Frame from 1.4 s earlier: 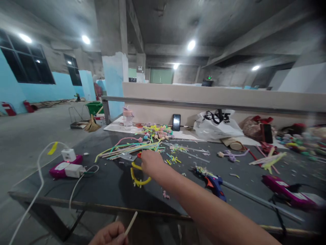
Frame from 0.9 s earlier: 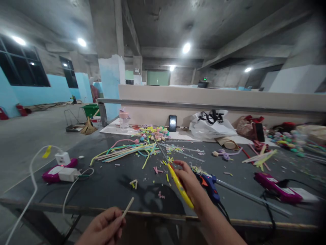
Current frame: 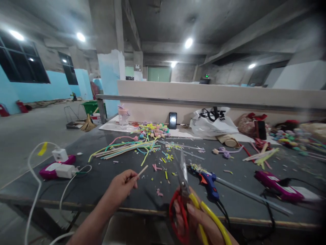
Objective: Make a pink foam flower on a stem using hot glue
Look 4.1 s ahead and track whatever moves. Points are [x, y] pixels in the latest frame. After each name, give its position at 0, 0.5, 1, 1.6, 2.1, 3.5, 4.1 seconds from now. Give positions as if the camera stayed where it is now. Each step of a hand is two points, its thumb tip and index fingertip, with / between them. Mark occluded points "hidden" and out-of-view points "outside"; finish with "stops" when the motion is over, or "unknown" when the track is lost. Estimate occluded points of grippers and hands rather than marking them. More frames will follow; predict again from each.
red and yellow handled scissors: [185, 194] [187, 198] [171, 207] [169, 208] [165, 212] [134, 172] [139, 170]
long pale cream craft stem: [137, 176] [134, 189] [137, 193] [138, 198] [134, 206] [126, 184] [151, 200]
left hand: [138, 176]/[137, 181] [144, 176]/[143, 181] [150, 179]/[148, 182] [152, 182]/[150, 189] [147, 190]/[147, 196] [129, 184]/[127, 190] [147, 199]/[151, 206]
right hand: [186, 204]/[179, 195] [186, 205]/[177, 194] [168, 213]/[167, 215] [166, 214]/[166, 216] [161, 220]/[164, 220] [137, 171]/[137, 165] [165, 200]/[161, 207]

